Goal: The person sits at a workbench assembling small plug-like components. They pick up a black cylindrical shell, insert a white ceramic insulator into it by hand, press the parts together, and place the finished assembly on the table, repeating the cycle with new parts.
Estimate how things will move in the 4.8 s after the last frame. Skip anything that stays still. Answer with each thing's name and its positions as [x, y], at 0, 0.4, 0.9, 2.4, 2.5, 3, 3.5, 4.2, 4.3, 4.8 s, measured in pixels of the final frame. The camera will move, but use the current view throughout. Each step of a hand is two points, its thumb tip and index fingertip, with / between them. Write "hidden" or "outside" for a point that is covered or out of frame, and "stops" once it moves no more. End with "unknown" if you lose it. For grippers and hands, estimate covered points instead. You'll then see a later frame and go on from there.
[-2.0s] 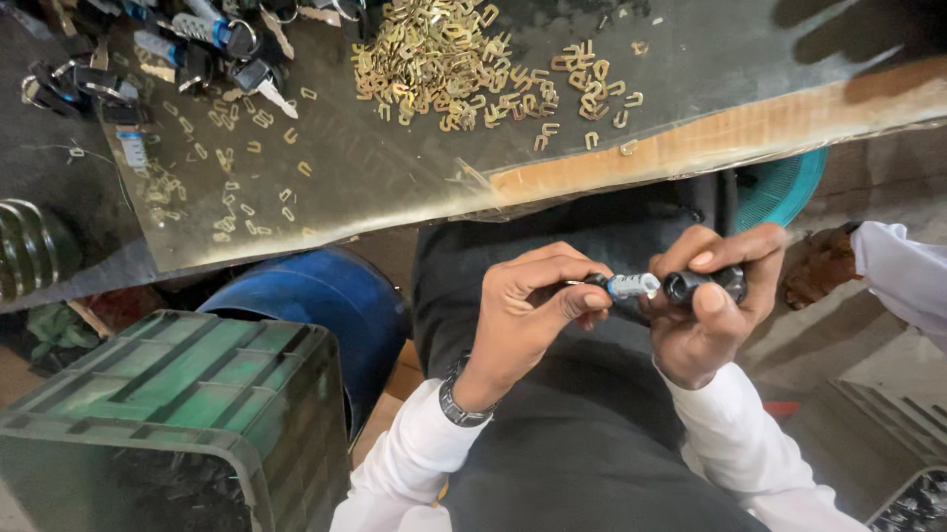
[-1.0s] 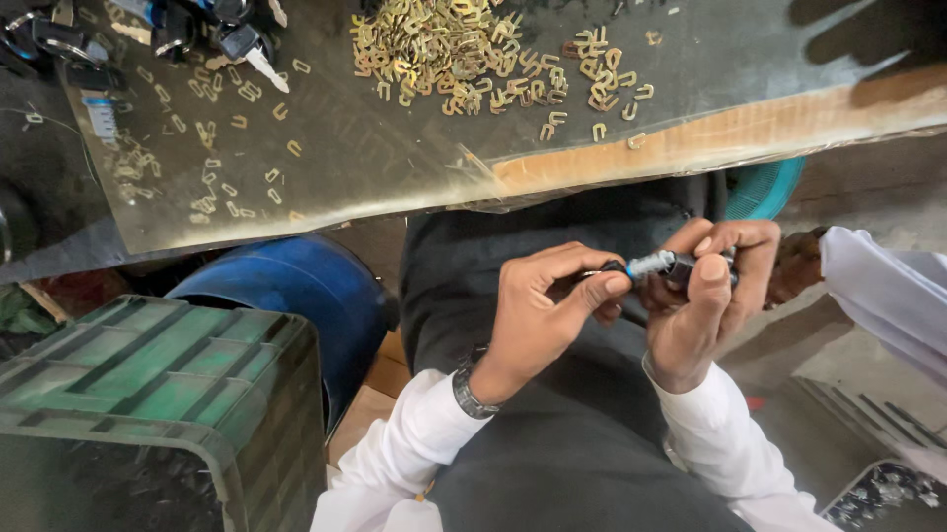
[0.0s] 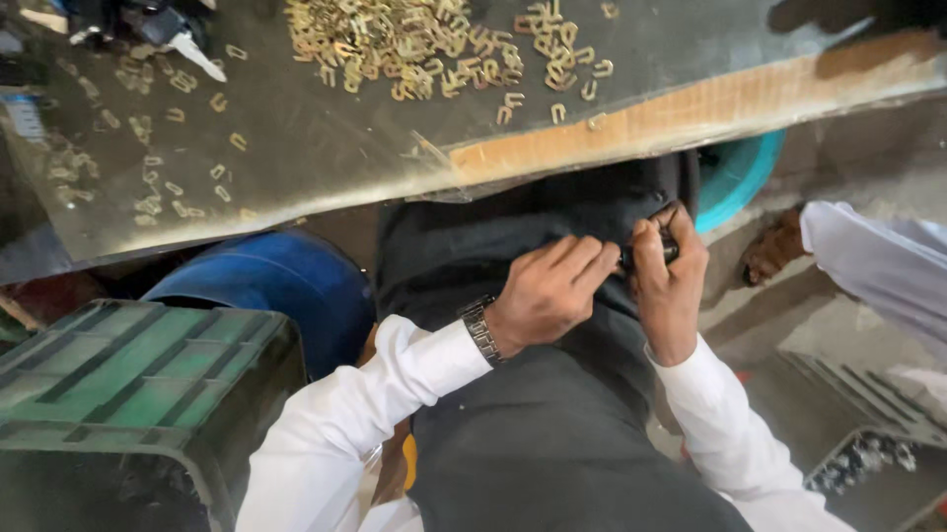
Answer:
silver and blue lock cylinder with keys: [623, 257] [645, 251] [673, 244] [469, 134] [456, 127] [451, 118] stops
black cylindrical shell: [651, 254] [662, 249] [694, 247] [607, 166] [625, 168] [584, 226] [577, 225] [581, 230] [586, 227] [590, 232]
small silver metal insert: hidden hidden hidden [534, 153] [552, 159] [549, 258] [541, 259] [545, 233] [552, 235] [557, 243]
left hand: [599, 270]/[611, 250] [621, 268]/[648, 241] [665, 249]/[658, 227] [445, 166]/[422, 110] [445, 157]/[414, 96] [538, 262]/[540, 227] [550, 266]/[541, 227] [539, 255]/[539, 213] [551, 258]/[550, 217] [566, 261]/[553, 223]
right hand: [644, 225]/[646, 245] [673, 214]/[671, 240] [706, 214]/[694, 237] [536, 178]/[545, 125] [540, 174]/[561, 149] [575, 251]/[573, 245] [576, 236]/[568, 249] [613, 204]/[581, 211] [618, 206]/[585, 210] [610, 228]/[583, 210]

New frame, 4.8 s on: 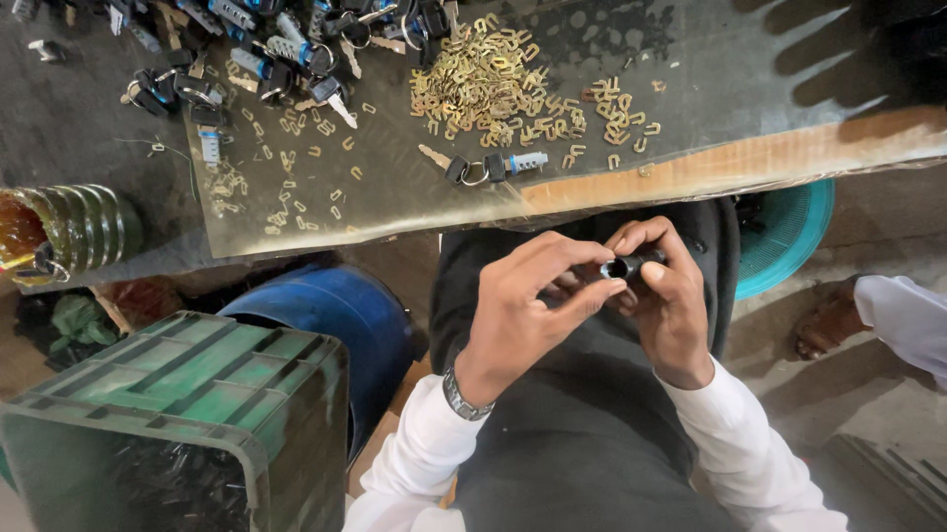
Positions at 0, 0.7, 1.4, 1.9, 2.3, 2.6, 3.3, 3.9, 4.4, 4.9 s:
silver and blue lock cylinder with keys: [525, 161] [525, 161] [521, 196] [584, 257] [608, 272] [636, 290] hidden hidden hidden hidden
black cylindrical shell: [636, 267] [636, 263] [621, 276] [659, 274] [687, 288] [680, 283] [693, 305] hidden hidden hidden
left hand: [615, 286]/[606, 251] [574, 248]/[558, 205] [512, 235]/[491, 205] [575, 289]/[589, 316] [585, 289]/[605, 327] [613, 299]/[620, 335] [656, 322]/[644, 316] [458, 159]/[457, 138] [400, 13]/[375, 22] outside
right hand: [656, 263]/[630, 249] [661, 264]/[635, 248] [650, 252]/[620, 256] [692, 245]/[667, 252] [718, 246]/[700, 267] [708, 241]/[697, 261] [695, 259]/[694, 295] [838, 247]/[838, 239] [601, 271]/[592, 254] [559, 272]/[544, 266]

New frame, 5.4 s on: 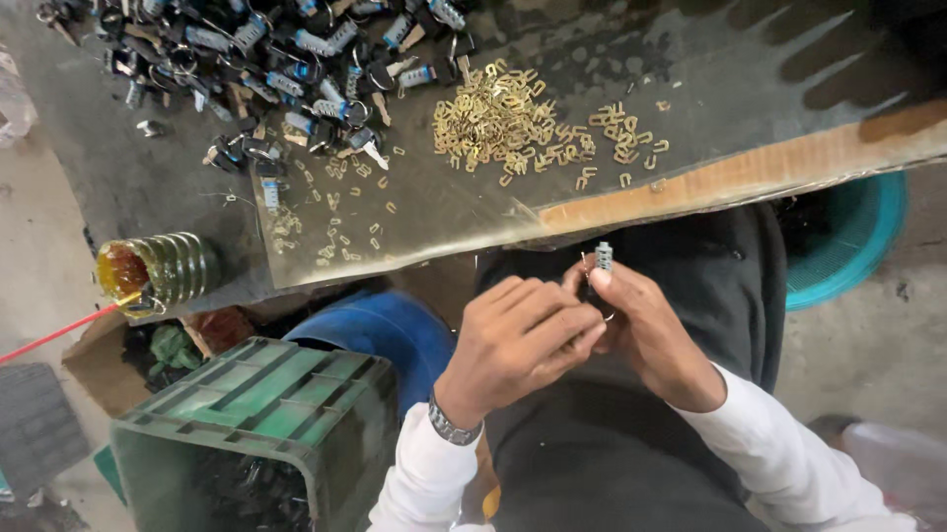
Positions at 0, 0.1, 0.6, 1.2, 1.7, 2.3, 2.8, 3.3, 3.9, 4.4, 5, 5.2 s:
silver and blue lock cylinder with keys: [602, 260] [628, 271] [689, 292] [644, 270] [673, 285] [755, 276] [801, 277] [858, 263] [688, 261] [625, 229] [641, 196] [656, 205]
small brass U-shaped clip: hidden hidden hidden [618, 269] [649, 285] [784, 275] [865, 276] hidden hidden hidden hidden hidden
left hand: [601, 324]/[597, 315] [603, 316]/[593, 293] [576, 241]/[571, 214] [601, 274]/[606, 249] [636, 294]/[635, 276] [766, 278]/[769, 265] [839, 280]/[853, 268] [856, 259]/[878, 238] [705, 269]/[697, 247] [632, 238]/[633, 223] [617, 198]/[665, 174] [636, 212]/[658, 198]
right hand: [598, 264]/[571, 286] [620, 280]/[584, 273] [670, 294]/[649, 312] [652, 291]/[633, 264] [682, 298]/[663, 292] [771, 292]/[751, 283] [820, 295]/[799, 288] [834, 295]/[826, 288] [895, 213]/[923, 207] outside outside outside

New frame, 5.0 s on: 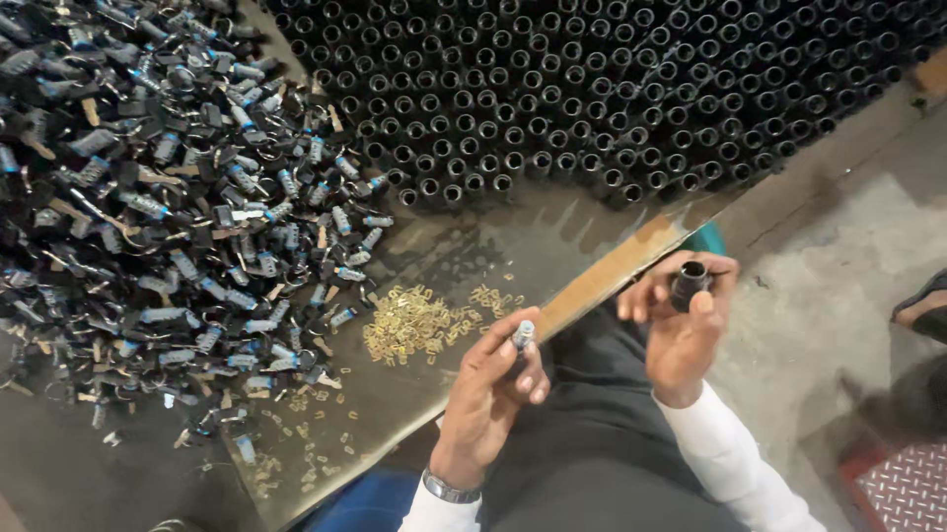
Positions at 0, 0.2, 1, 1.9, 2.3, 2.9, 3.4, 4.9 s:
silver and blue lock cylinder with keys: [522, 337] [533, 340] [579, 346] [643, 370] [681, 318] hidden hidden hidden
black cylindrical shell: [688, 284] [667, 296] [649, 336] [668, 351] [702, 320] hidden hidden hidden
silver and blue lock cylinder with keys: [342, 316] [342, 316] [342, 316] [342, 316] [342, 316] [342, 316] [340, 313] [565, 369]
left hand: [507, 347]/[531, 315] [523, 351]/[534, 333] [558, 361]/[593, 396] [632, 381]/[621, 379] [640, 372]/[615, 324] [422, 365]/[416, 354] [344, 321]/[330, 309] [544, 380]/[536, 358]
right hand: [701, 295]/[687, 273] [685, 307]/[674, 277] [672, 306]/[661, 309] [651, 327]/[659, 344] [734, 294]/[729, 287] [728, 276]/[671, 306] [542, 377]/[531, 360] [579, 375]/[577, 365]

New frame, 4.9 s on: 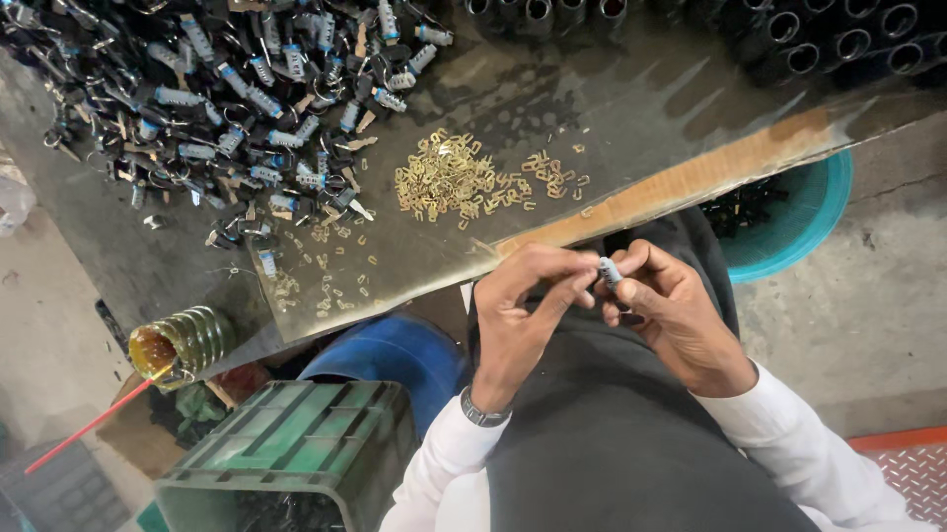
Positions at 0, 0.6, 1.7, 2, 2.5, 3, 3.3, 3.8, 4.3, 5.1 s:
silver and blue lock cylinder with keys: [610, 273] [612, 260] [615, 288] [577, 282] [575, 262] [619, 265] [646, 301] hidden hidden hidden
black cylindrical shell: [904, 59] [904, 59] [904, 59] [904, 59] [877, 85] [734, 290] [678, 306] [647, 312] [747, 253] hidden
left hand: [582, 280]/[581, 253] [579, 264]/[576, 252] [614, 291]/[621, 269] [584, 284]/[590, 267] [592, 270]/[601, 243] [604, 282]/[607, 262] [618, 308]/[620, 292] [627, 347]/[641, 331] [431, 248]/[422, 241] [384, 152]/[374, 131]
right hand: [623, 285]/[625, 273] [641, 255]/[617, 267] [645, 285]/[639, 277] [890, 115]/[935, 102] [853, 130]/[909, 103] [758, 300]/[758, 265] [705, 288]/[710, 283] [661, 292]/[664, 316] [785, 242]/[794, 230] [566, 322]/[559, 312]

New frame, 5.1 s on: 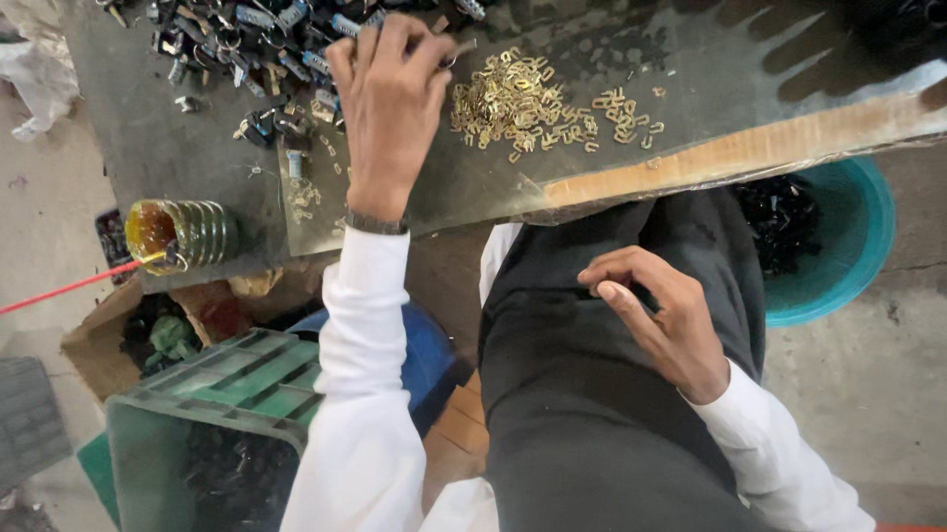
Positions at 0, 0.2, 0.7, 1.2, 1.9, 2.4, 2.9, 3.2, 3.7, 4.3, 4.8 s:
silver and blue lock cylinder with keys: hidden hidden [625, 248] [691, 284] [657, 269] [656, 261] [653, 263] [650, 261] [640, 272] [638, 296] [627, 255]
black cylindrical shell: [939, 10] [939, 10] [939, 10] [939, 10] [939, 10] [939, 10] [939, 10] [939, 10] [939, 10] [929, 22] [821, 238]
left hand: [445, 69]/[443, 37] [434, 51]/[429, 40] [607, 294]/[604, 286] [642, 211]/[656, 162] [617, 263]/[619, 239] [626, 259]/[625, 232] [634, 259]/[633, 244] [632, 265]/[630, 251] [635, 283]/[641, 261] [634, 303]/[637, 292] [615, 262]/[637, 246]
right hand: [602, 283]/[594, 275] [610, 294]/[596, 291] [641, 233]/[588, 262] [700, 286]/[649, 281] [653, 287]/[653, 273] [681, 261]/[650, 260] [674, 271]/[653, 271] [661, 277]/[647, 276] [729, 254]/[729, 243] [874, 48]/outside [806, 266]/[847, 240]

